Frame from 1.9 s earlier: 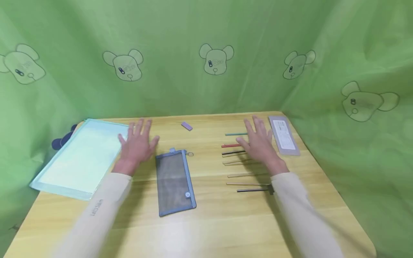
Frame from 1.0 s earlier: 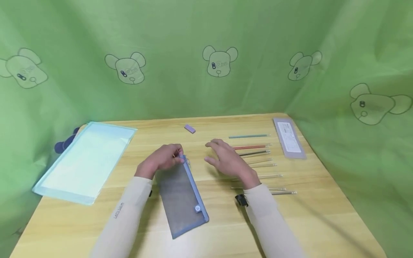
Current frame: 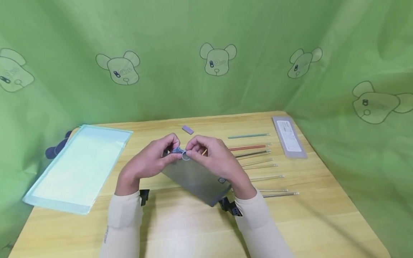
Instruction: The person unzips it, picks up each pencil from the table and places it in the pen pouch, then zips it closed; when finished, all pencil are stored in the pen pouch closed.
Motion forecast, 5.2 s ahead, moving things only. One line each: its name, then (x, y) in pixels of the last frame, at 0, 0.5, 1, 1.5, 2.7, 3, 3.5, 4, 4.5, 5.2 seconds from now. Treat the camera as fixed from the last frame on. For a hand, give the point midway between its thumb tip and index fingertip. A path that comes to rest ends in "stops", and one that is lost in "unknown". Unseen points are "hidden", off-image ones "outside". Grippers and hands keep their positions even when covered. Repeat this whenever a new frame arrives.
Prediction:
blue mesh pen pouch: (197, 179) (192, 180) (184, 172) (186, 190) (163, 161) (165, 158) (162, 154) (162, 155) (168, 161) (169, 176)
left hand: (190, 154) (186, 155) (185, 153) (187, 159) (132, 144) (135, 142) (142, 136) (155, 136) (165, 147) (180, 161)
right hand: (197, 153) (192, 155) (187, 154) (192, 152) (228, 149) (229, 149) (213, 144) (194, 148) (198, 157) (191, 171)

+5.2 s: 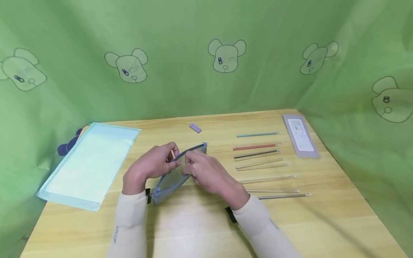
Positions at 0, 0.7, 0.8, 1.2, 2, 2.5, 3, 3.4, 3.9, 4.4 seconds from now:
blue mesh pen pouch: (177, 176) (185, 177) (183, 177) (181, 176) (181, 177) (181, 176) (181, 174) (181, 173) (183, 177) (187, 167)
dark blue pencil: (283, 196) (283, 196) (283, 196) (283, 196) (266, 203) (229, 208) (214, 175) (197, 173) (190, 174) hidden
right hand: (199, 170) (264, 187) (276, 189) (288, 194) (276, 202) (242, 204) (223, 164) (205, 165) (197, 160) (195, 160)

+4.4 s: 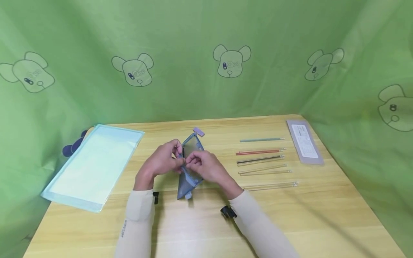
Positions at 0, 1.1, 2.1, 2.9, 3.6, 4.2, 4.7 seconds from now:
blue mesh pen pouch: (190, 171) (183, 171) (183, 171) (183, 170) (185, 168) (184, 169) (183, 164)
yellow pencil: (271, 188) (271, 188) (256, 179) (241, 160) (202, 163) (191, 167) hidden
right hand: (198, 163) (287, 186) (270, 179) (253, 163) (214, 162) (200, 159) (216, 158)

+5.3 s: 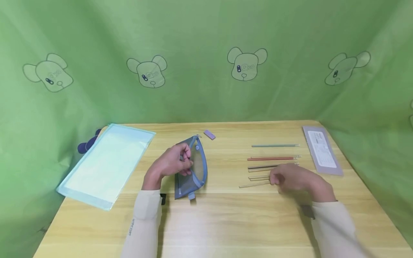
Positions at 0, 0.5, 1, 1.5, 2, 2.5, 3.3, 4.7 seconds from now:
yellow pencil: (263, 184) (257, 176) (257, 173) (251, 180) (250, 186) (248, 186) (220, 179) hidden
right hand: (289, 185) (275, 175) (272, 171) (262, 175) (265, 181) (263, 180) (234, 172) (284, 163)

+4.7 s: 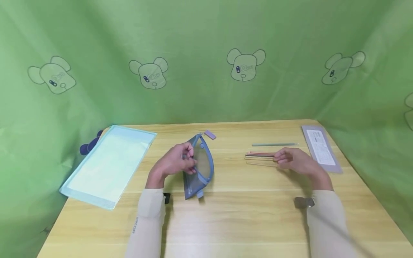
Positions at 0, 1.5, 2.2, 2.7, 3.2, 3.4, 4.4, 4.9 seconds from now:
yellow pencil: (271, 166) (257, 173) (228, 166) (211, 167) hidden hidden hidden hidden
right hand: (284, 161) (266, 173) (237, 164) (217, 160) (229, 150) (252, 150) (284, 159) (277, 164)

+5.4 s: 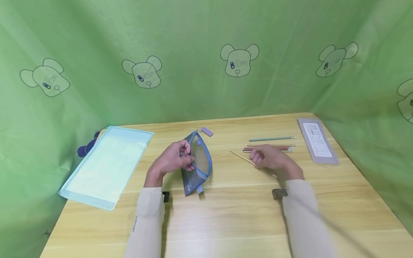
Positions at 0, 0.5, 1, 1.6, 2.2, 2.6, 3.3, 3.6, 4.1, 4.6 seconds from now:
blue mesh pen pouch: (197, 163) (197, 164) (199, 165) (207, 167) (201, 164) stops
yellow pencil: (254, 163) (245, 161) (222, 162) (212, 167) hidden hidden hidden hidden hidden hidden
yellow pencil: (268, 151) (268, 151) (268, 151) (268, 151) (268, 151) (268, 151) (262, 163) (260, 164) (253, 164) (236, 167)
left hand: (201, 157) (202, 158) (206, 159) (214, 160) (203, 158) (203, 158) (202, 158) (201, 158) (201, 158) (206, 159)
right hand: (262, 163) (253, 158) (232, 162) (219, 159) (267, 147) (278, 152) (264, 159) (261, 161) (254, 161) (234, 160)

